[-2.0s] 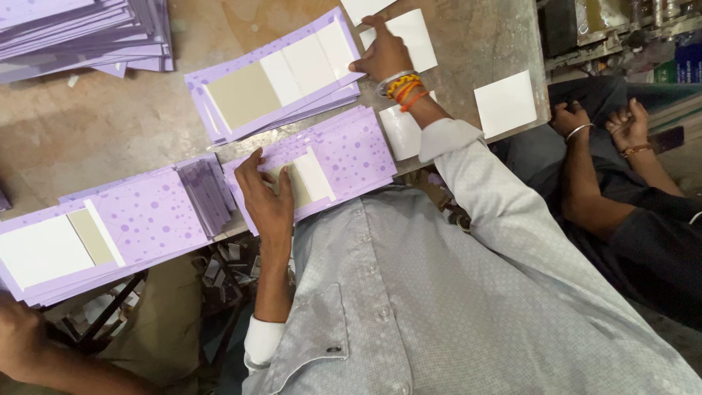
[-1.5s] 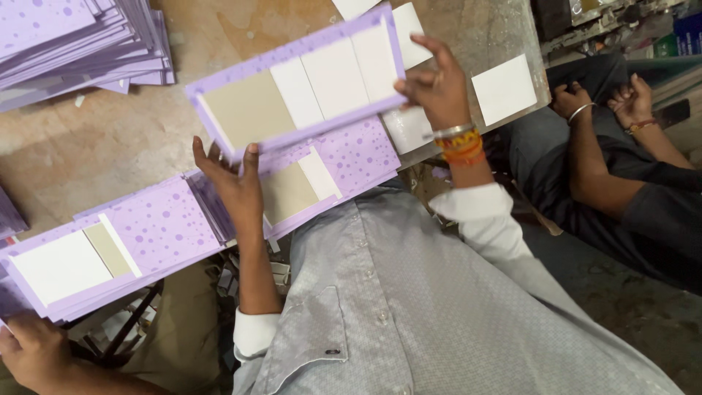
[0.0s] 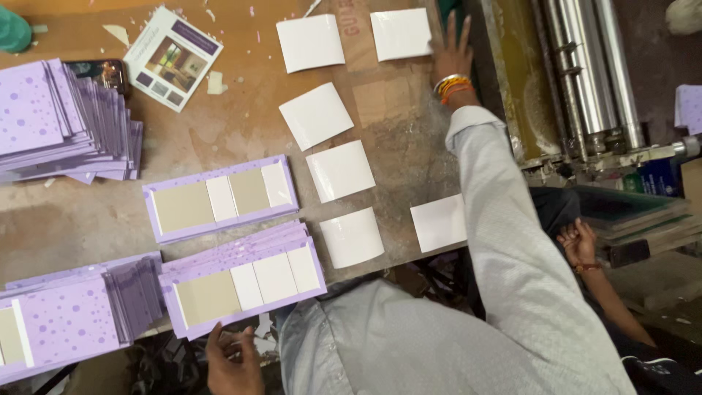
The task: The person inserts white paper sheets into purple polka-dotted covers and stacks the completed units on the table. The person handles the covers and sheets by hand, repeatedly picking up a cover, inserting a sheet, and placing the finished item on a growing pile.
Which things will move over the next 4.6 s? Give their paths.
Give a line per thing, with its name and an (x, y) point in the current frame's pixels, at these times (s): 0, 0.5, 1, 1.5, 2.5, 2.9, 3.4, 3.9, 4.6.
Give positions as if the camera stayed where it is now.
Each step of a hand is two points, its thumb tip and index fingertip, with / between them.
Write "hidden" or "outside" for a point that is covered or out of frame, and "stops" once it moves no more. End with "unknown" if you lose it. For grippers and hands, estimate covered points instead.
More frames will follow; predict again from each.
white-backed purple dotted sheet: (401, 34) (378, 138) (304, 266) (270, 281) (283, 282) stops
left hand: (249, 332)/(216, 328) (303, 281)/(266, 251) (284, 282)/(282, 268) (250, 314)/(242, 293) (260, 301)/(246, 302) (260, 302)/(245, 300) (261, 304)/(244, 301) (260, 303)/(243, 301) (259, 302)/(238, 299)
right hand: (434, 63)/(427, 33) (400, 139)/(408, 124) (333, 266)/(337, 251) (299, 292)/(299, 260) (306, 285)/(323, 279) (306, 283)/(324, 275) (307, 283)/(324, 266) stops

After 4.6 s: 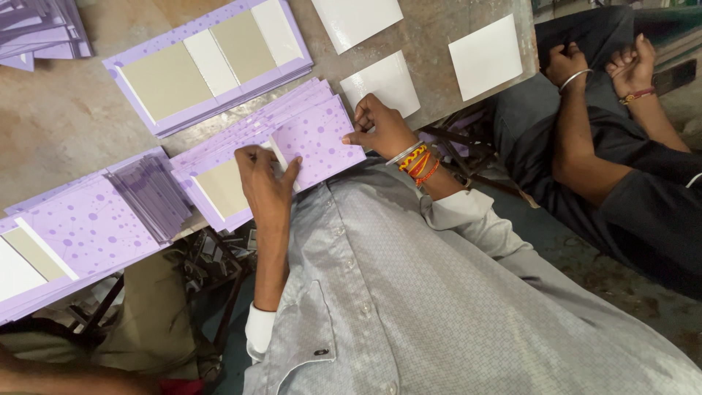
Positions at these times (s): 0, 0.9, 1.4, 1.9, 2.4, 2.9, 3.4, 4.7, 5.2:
purple cover with alternating panels: (208, 61) (208, 61) (214, 60) (231, 50) (281, 154) (292, 163) (282, 167) stops
white-backed purple dotted sheet: (356, 16) (356, 16) (356, 16) (356, 16) (356, 16) (356, 16) (402, 45) (326, 142) (329, 143)
left hand: (299, 162)/(276, 160) (300, 163)/(259, 144) (280, 158)/(256, 148) (273, 156)/(246, 146) (240, 183)/(176, 173) (249, 186)/(198, 176) (285, 176)/(240, 153) (308, 169)/(293, 170) (308, 171)/(293, 173)
right hand: (342, 141)/(359, 118) (358, 133)/(375, 106) (293, 45)/outside outside (368, 122)/(389, 76) (435, 34)/outside (426, 18)/(431, 2) (338, 121)/(355, 107) (339, 119)/(357, 92)

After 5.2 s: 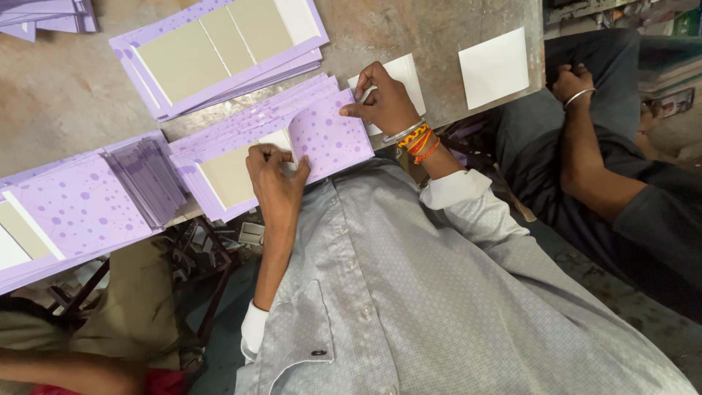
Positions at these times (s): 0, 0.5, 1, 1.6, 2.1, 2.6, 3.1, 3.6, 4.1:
purple cover with tan panels: (219, 42) (219, 42) (219, 42) (219, 42) (219, 42) (219, 42) (227, 43) (261, 36) (295, 145)
left hand: (307, 162)/(291, 162) (310, 163)/(293, 162) (309, 162)/(291, 162) (309, 160)/(291, 162) (311, 161)/(264, 140) (309, 160)/(263, 139) (277, 163)/(244, 143) (230, 156)/(174, 147) (246, 178)/(176, 158)
right hand: (342, 111)/(363, 86) (345, 111)/(364, 86) (359, 131)/(369, 94) (361, 138)/(365, 105) (345, 85)/(360, 66) (383, 160)/(388, 126) (320, 25)/outside (361, 25)/outside (377, 133)/(395, 98)

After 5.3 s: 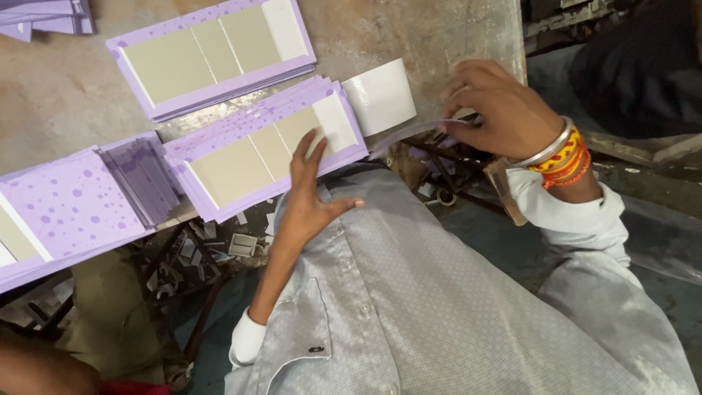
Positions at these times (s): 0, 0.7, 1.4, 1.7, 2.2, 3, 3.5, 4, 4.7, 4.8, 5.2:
white-backed purple dotted sheet: (417, 129) (329, 136) (311, 133) stops
left hand: (363, 208)/(326, 136) (303, 154)/(295, 145) (285, 143)/(274, 148) (284, 142)/(273, 149) (284, 142)/(273, 150) (285, 142)/(272, 148) (284, 144)/(271, 150) (286, 143)/(269, 150) (287, 144)/(248, 137) (299, 142)/(273, 131) (310, 154)/(283, 143)
right hand: (454, 132)/(451, 119) (350, 119)/(355, 110) (330, 118)/(347, 116) (330, 119)/(352, 113) (327, 120)/(351, 109) (337, 130)/(351, 109) (336, 132)/(351, 110) (338, 131)/(357, 101) (344, 118)/(360, 94) (336, 115)/(354, 85) (361, 148)/(376, 110)

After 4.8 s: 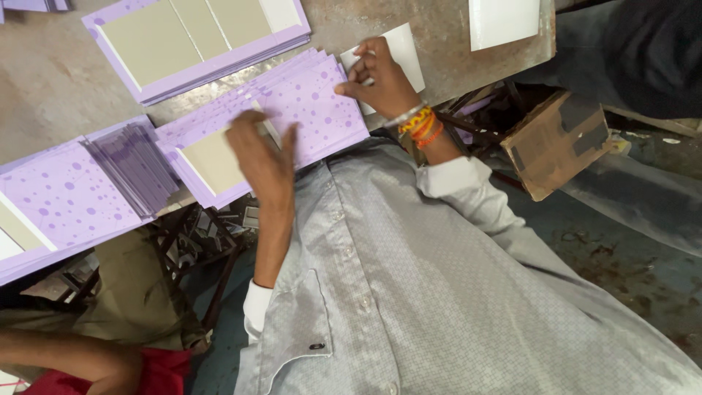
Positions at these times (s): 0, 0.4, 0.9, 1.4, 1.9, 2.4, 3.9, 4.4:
glossy white sheet: (388, 60) (388, 60) (388, 60) (386, 67) (397, 53) (415, 56) (416, 67) (417, 70)
left hand: (298, 122)/(268, 111) (309, 135)/(279, 124) (306, 128)/(274, 124) (309, 129)/(294, 124) (319, 136)/(312, 125) (353, 113)/(350, 92) (323, 120)/(316, 100) (321, 109)/(313, 90)
right hand: (338, 89)/(359, 54) (367, 125)/(383, 82) (325, 79)/(356, 11) (373, 120)/(405, 47) (403, 83)/(405, 45) (417, 81)/(415, 49) (423, 52)/(419, 60) (427, 39)/(429, 43)

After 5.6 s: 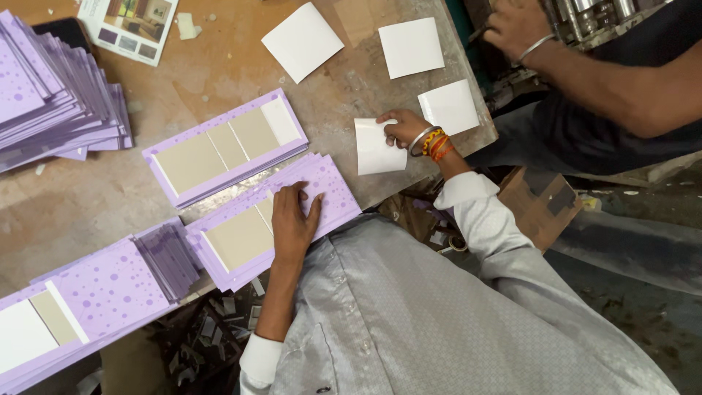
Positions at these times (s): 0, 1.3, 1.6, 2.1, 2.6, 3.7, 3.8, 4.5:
purple cover with tan panels: (225, 146) (225, 146) (225, 146) (225, 146) (225, 146) (228, 138) (227, 134) (232, 129)
glossy white sheet: (381, 145) (354, 131) (365, 127) stops
left hand: (321, 197)/(306, 183) (317, 198)/(304, 187) (320, 197)/(308, 185) (322, 194)/(312, 180) (318, 194)/(308, 182) (265, 244)/(248, 232) (266, 240)/(250, 228) (257, 238)/(241, 226)
right hand: (387, 130)/(378, 125) (392, 116)/(389, 112) (398, 128)/(390, 116) (402, 134)/(390, 115) (407, 131)/(410, 132) (280, 108)/(295, 73) (279, 110)/(295, 69) (308, 86)/(311, 57)

